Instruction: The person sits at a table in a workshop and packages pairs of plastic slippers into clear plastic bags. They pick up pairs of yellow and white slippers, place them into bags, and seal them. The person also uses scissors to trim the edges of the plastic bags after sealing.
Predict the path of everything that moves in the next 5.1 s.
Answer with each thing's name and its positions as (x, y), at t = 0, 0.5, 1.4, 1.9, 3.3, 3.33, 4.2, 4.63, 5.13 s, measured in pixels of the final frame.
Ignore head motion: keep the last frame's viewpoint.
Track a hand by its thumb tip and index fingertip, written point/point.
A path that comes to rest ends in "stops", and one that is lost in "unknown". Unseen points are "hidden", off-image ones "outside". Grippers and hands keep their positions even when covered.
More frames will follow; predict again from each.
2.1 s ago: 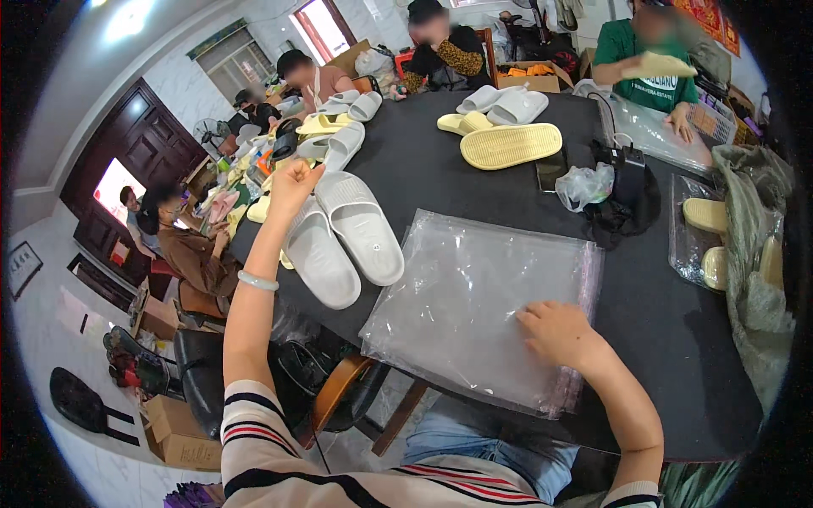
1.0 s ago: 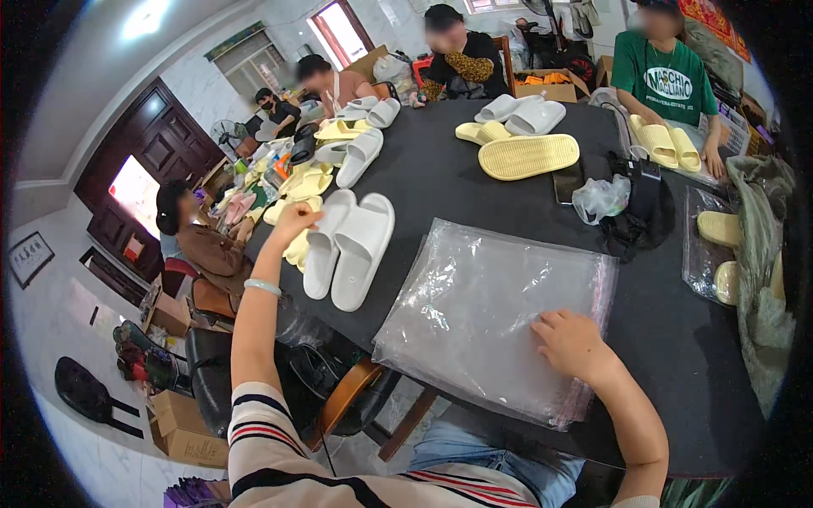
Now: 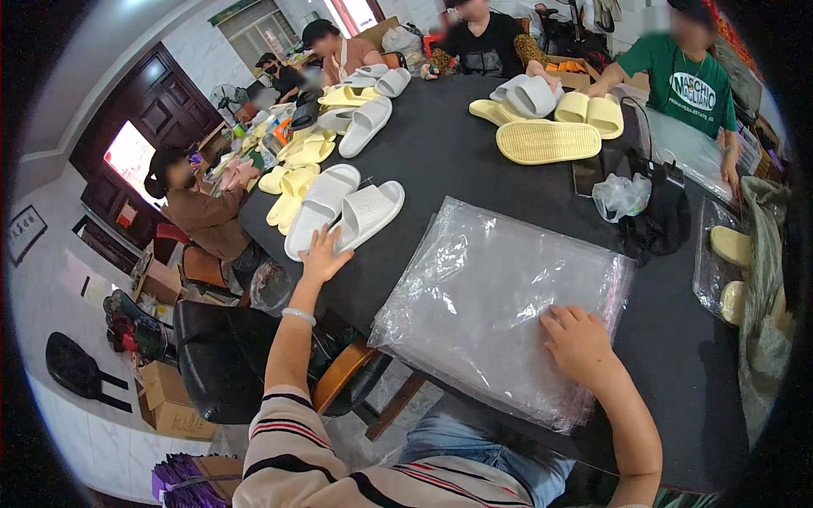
pair of white slippers: (343, 212) (323, 203) (348, 228) (360, 228) (346, 204) (344, 202) (339, 196) (385, 200) (385, 200)
left hand: (353, 256)/(338, 229) (344, 237)/(326, 218) (317, 181)/(312, 190) (322, 186)/(320, 191) (357, 238)/(342, 213) (356, 237)/(340, 212) (361, 206)/(349, 184) (429, 220)/(418, 207) (432, 244)/(424, 211)
right hand: (550, 346)/(547, 318) (550, 344)/(548, 317) (549, 342)/(546, 316) (547, 342)/(545, 316) (548, 343)/(545, 316) (548, 344)/(545, 316) (546, 347)/(543, 318) (593, 278)/(616, 247) (577, 291)/(589, 265)

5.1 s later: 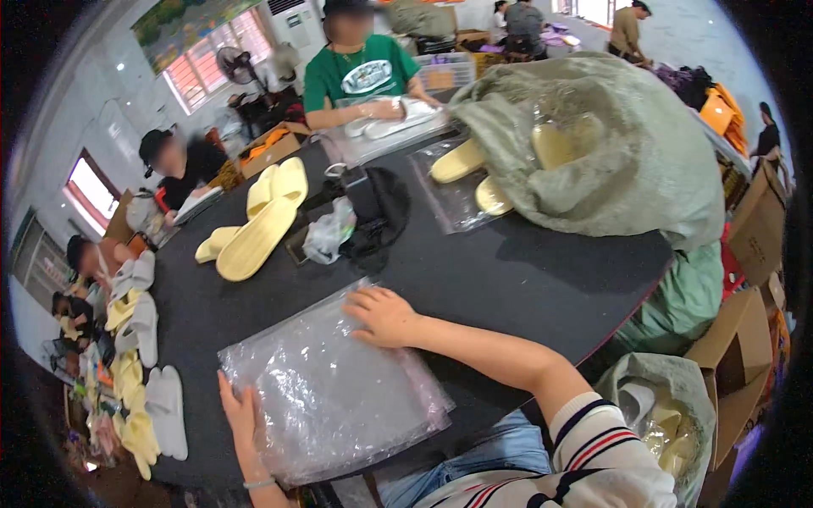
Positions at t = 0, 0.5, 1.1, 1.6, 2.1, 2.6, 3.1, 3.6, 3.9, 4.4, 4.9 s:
pair of yellow slippers: (475, 177) (473, 179) (466, 178) (459, 170) (460, 169) (466, 171) (465, 180) (459, 182) (369, 183) (327, 352) (328, 359)
clear plastic bag: (461, 185) (458, 187) (450, 186) (443, 178) (442, 175) (448, 177) (453, 184) (429, 191) (355, 163) (325, 344) (327, 351)
right hand: (357, 330)/(348, 304) (501, 194)/(515, 194) (501, 202)/(498, 203) (482, 189)/(482, 197) (485, 187)/(478, 192) (483, 186)/(478, 191) (489, 174)/(479, 171) (462, 159)/(446, 157) (347, 288)/(347, 241) (386, 413)/(364, 396) (376, 413)/(361, 397)

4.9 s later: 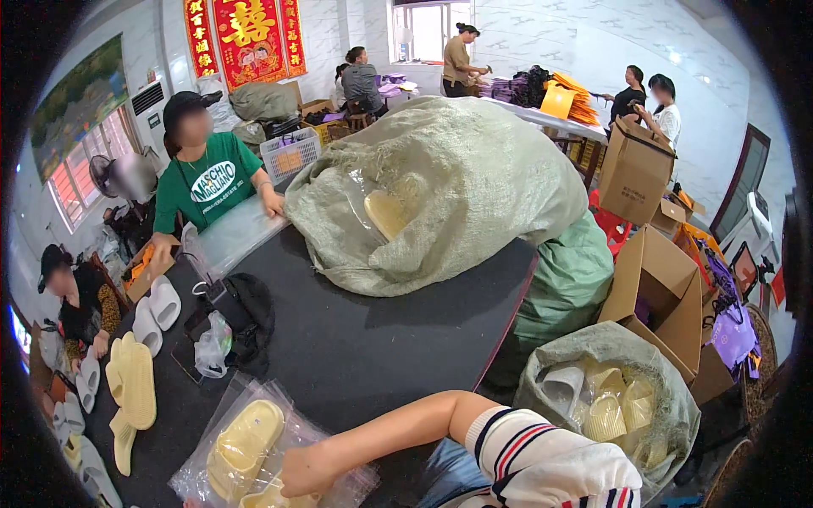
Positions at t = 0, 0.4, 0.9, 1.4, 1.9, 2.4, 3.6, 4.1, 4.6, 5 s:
pair of yellow slippers: (257, 461) (263, 457) (262, 450) (263, 451) (263, 465) (260, 473) (300, 434) (334, 340) (266, 410) (276, 478)
clear plastic bag: (254, 455) (264, 450) (269, 439) (270, 441) (261, 449) (258, 461) (266, 467) (268, 478) (277, 497) (262, 478)
left hand: outside/(193, 504) outside/(196, 506) outside outside outside outside outside outside stops
right hand: (322, 495)/(301, 485) (288, 449)/(282, 430) (280, 435)/(289, 419) (264, 399)/(281, 390) (236, 375)/(236, 395) (287, 424)/(259, 430) (294, 440)/(300, 424) (342, 324)/(339, 317) (279, 403)/(262, 390) (267, 492)/(263, 476)

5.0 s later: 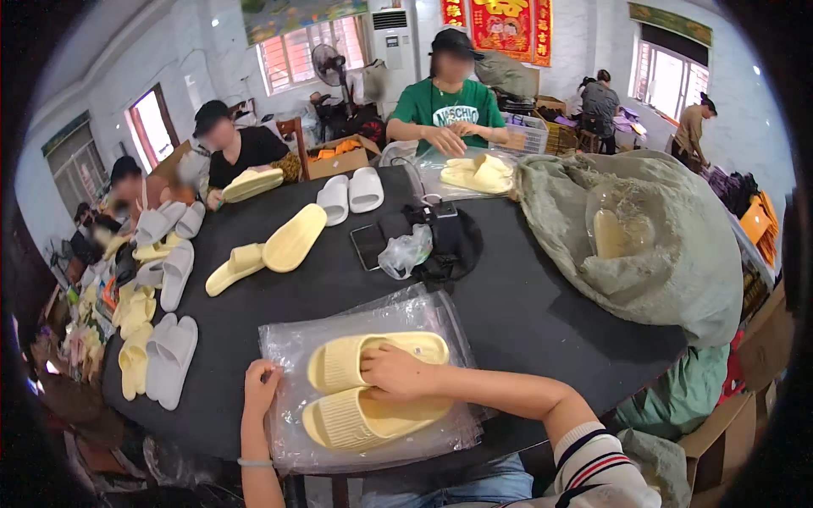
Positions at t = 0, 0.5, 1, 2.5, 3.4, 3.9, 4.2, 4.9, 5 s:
pair of yellow slippers: (376, 389) (378, 391) (374, 389) (341, 380) (333, 385) (285, 397) (223, 383) (216, 372) (210, 371)
left hand: (278, 372)/(273, 372) (277, 363)/(274, 365) (267, 329)/(270, 335) (266, 336)/(262, 329) (348, 376)/(359, 361) (283, 389)/(282, 383) (213, 380)/(213, 376) (241, 404)/(214, 382) (233, 404)/(208, 382)
right hand: (363, 395)/(370, 381) (369, 401)/(372, 389) (365, 401)/(372, 389) (363, 346)/(361, 340) (373, 342)/(366, 333) (386, 363)/(377, 349) (388, 363)/(378, 347) stops

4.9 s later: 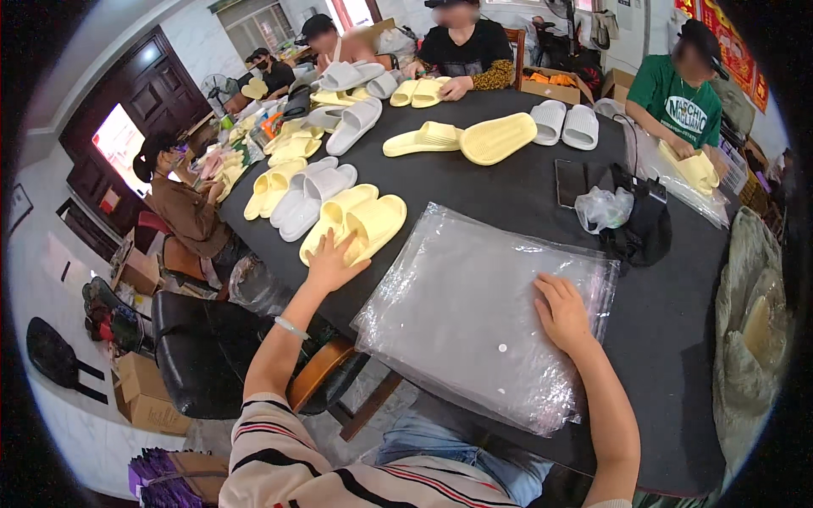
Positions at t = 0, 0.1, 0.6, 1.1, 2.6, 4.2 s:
pair of yellow slippers: (356, 225) (351, 222) (332, 205) stops
left hand: (368, 264)/(353, 233) (360, 261)/(346, 230) (338, 237)/(321, 214) (333, 239)/(308, 220) (331, 328)/(337, 330) (272, 200)/(269, 215)

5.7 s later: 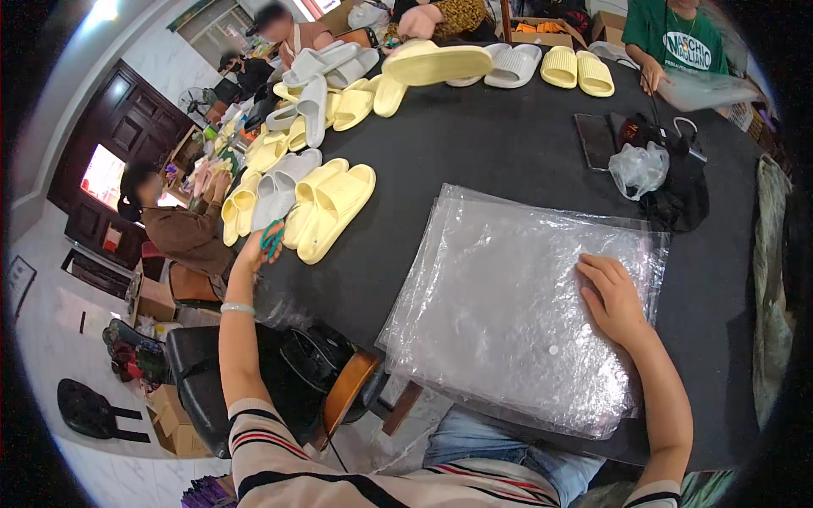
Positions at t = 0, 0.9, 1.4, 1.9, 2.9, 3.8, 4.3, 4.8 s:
green-handled scissors: (272, 240) (283, 238) (262, 276) (322, 320) (344, 319) stops
left hand: (280, 221)/(280, 240) (292, 224)/(288, 240) (256, 267)/(266, 269) (344, 326)/(343, 320) (372, 351)/(380, 328) (358, 310)/(357, 311) (391, 342)/(397, 332) (381, 355)/(393, 344)
right hand: (587, 292)/(584, 267) (584, 291)/(582, 267) (595, 286)/(586, 263) (601, 277)/(590, 257) (618, 278)/(611, 257) stops

